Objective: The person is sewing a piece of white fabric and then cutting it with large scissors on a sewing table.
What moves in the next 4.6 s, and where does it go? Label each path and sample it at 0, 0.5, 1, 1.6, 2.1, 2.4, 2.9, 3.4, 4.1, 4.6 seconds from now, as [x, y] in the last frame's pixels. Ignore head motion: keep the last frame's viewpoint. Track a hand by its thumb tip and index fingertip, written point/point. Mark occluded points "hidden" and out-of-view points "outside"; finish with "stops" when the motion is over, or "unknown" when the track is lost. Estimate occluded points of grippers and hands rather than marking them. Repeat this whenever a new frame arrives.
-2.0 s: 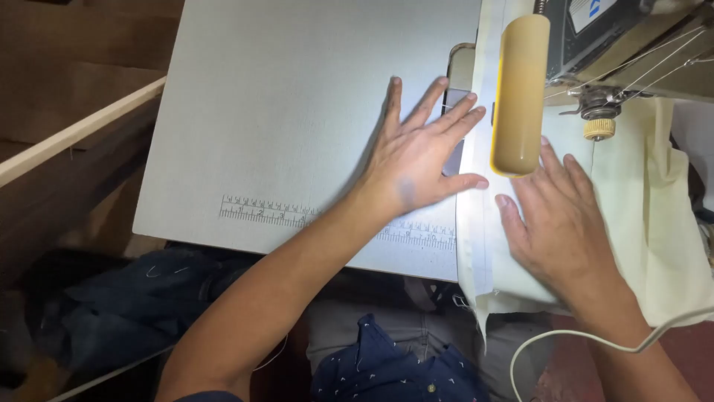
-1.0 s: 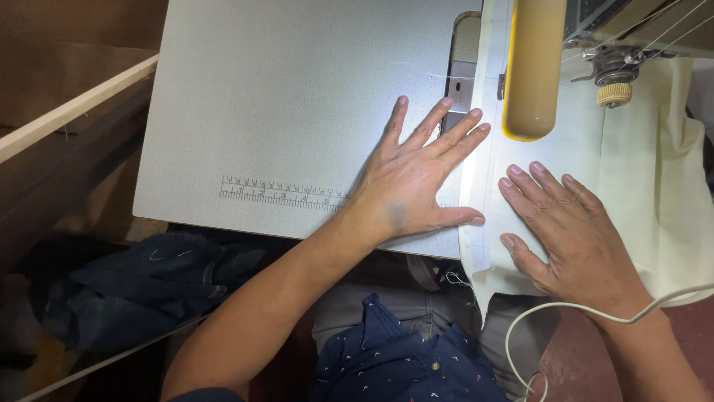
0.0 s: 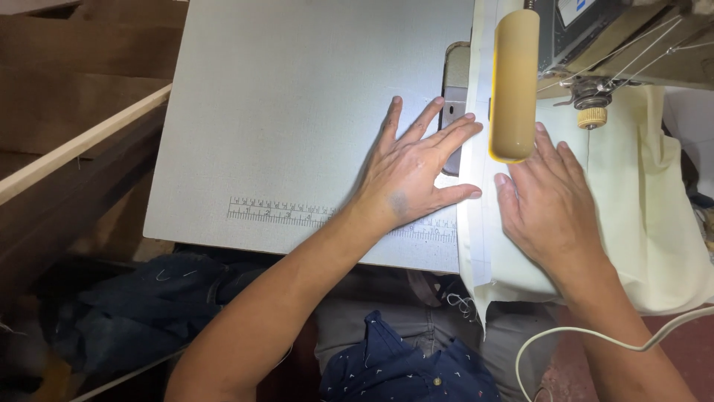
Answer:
white fabric piece: [602, 184] [589, 174] [597, 171] [606, 165] [593, 165] [586, 163] [570, 171] [574, 169] [571, 162] [576, 157]
left hand: [481, 194]/[479, 122] [479, 193]/[477, 132] [479, 191]/[480, 137] [477, 166]/[475, 125] [491, 181]/[481, 117] [491, 212]/[483, 135] [485, 237]/[481, 150] [487, 216]/[478, 148] [486, 217]/[476, 148] [487, 216]/[478, 160]
right hand: [505, 181]/[506, 163] [497, 218]/[490, 178] [497, 213]/[489, 184] [507, 186]/[503, 167] [501, 199]/[500, 183] [507, 219]/[499, 178] [515, 242]/[494, 208] [509, 243]/[489, 222] [515, 219]/[509, 180] [510, 222]/[492, 194]

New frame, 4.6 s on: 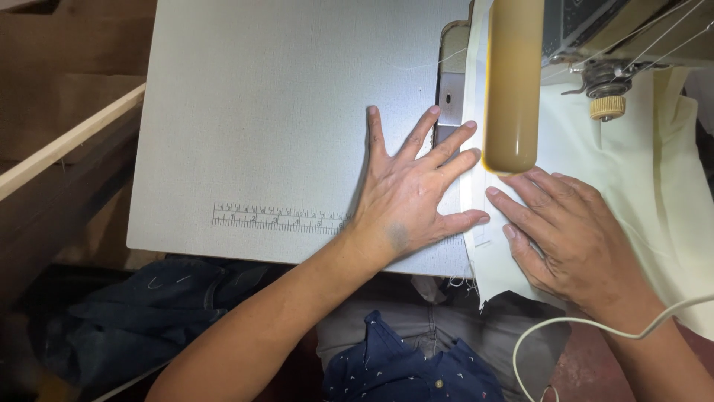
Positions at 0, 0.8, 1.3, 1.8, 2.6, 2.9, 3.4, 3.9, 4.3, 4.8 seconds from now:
white fabric piece: [586, 151] [566, 108] [564, 111] [564, 128] [562, 113] [558, 107] [552, 112] [551, 108] [543, 95] [551, 114]
left hand: [486, 218]/[476, 156] [488, 174]/[492, 95] [489, 162]/[496, 85] [493, 172]/[487, 96] [493, 157]/[497, 89] [492, 141]/[497, 67] [459, 163]/[490, 131] [452, 160]/[487, 134] [450, 136]/[494, 100] [458, 125]/[470, 97]
right hand: [512, 223]/[492, 193] [522, 177]/[509, 158] [519, 180]/[515, 165] [525, 210]/[501, 176] [523, 192]/[514, 184] [529, 173]/[512, 156] [524, 192]/[502, 168] [527, 181]/[514, 170] [529, 163]/[509, 138] [574, 208]/[557, 168]

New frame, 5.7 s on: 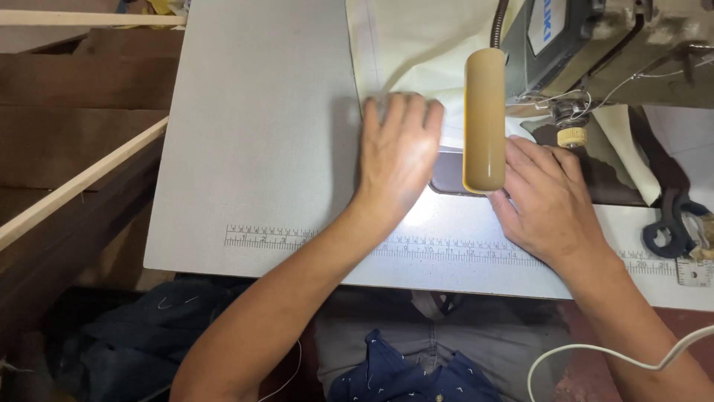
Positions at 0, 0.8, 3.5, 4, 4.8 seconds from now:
white fabric piece: [430, 61] [428, 65] [299, 18] [273, 53] [262, 90]
large scissors: [672, 190] [672, 190] [672, 190] [568, 213] [420, 247]
left hand: [420, 124]/[428, 110] [449, 158]/[455, 149] [353, 69]/[338, 39] [385, 98]/[378, 73] [338, 100]/[327, 111]
right hand: [498, 180]/[491, 165] [503, 185]/[503, 148] unknown

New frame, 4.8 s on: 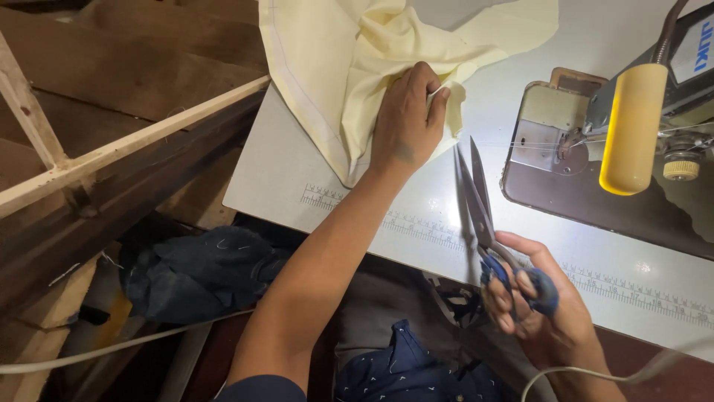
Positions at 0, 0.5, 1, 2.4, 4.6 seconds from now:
white fabric piece: [374, 67] [394, 101] [422, 140] [424, 152] [462, 179]
large scissors: [489, 243] [555, 298] [525, 345] [521, 340] [543, 264]
left hand: [440, 91]/[429, 98] [478, 158]/[475, 147] [466, 224]/[471, 205] [464, 233]/[470, 210] [430, 124]/[440, 114]
right hand: [517, 275]/[495, 236] [581, 347]/[560, 292] [551, 391]/[533, 338] [538, 394]/[533, 333] [572, 333]/[554, 268]

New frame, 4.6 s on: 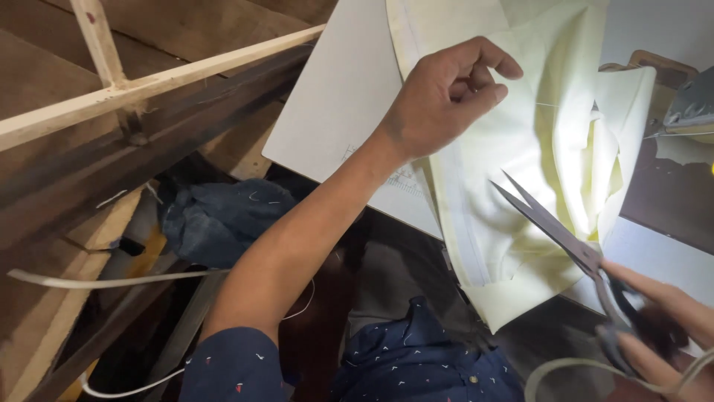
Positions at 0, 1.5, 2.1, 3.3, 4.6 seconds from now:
white fabric piece: [524, 156] [506, 135] [506, 163] [476, 131] [461, 119]
large scissors: [589, 259] [509, 193] [566, 209] [623, 167] [525, 216]
left hand: [499, 91]/[513, 80] [418, 124]/[420, 136] [437, 259]/[448, 201] [485, 86]/[480, 90] [407, 149]/[428, 156]
right hand: [609, 333]/[602, 265] [535, 250]/[527, 205] [583, 278]/[582, 224] [625, 242]/[630, 192] [560, 281]/[545, 231]

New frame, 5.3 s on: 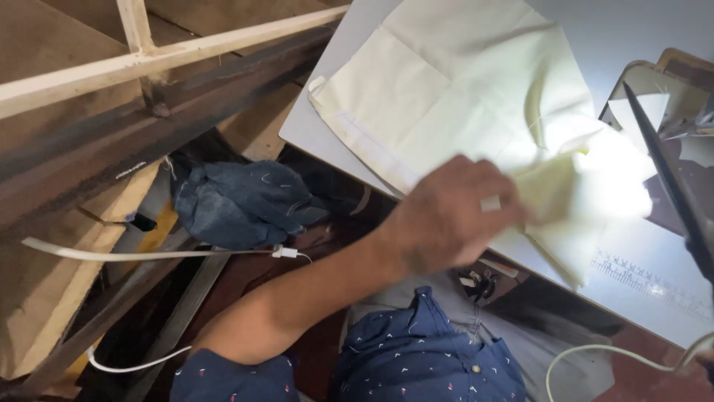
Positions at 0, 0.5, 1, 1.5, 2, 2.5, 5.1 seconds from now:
white fabric piece: [491, 117] [491, 149] [490, 155] [489, 147] [501, 100] [491, 88] [576, 169]
large scissors: [578, 265] [600, 298] [595, 304] [591, 299] [692, 276] hidden [614, 384]
left hand: [512, 209]/[533, 203] [474, 250]/[474, 217] [476, 238]/[476, 233] [476, 340]/[470, 334] [444, 103]/[431, 37] [456, 82]/[437, 33] [500, 260]/[488, 277]

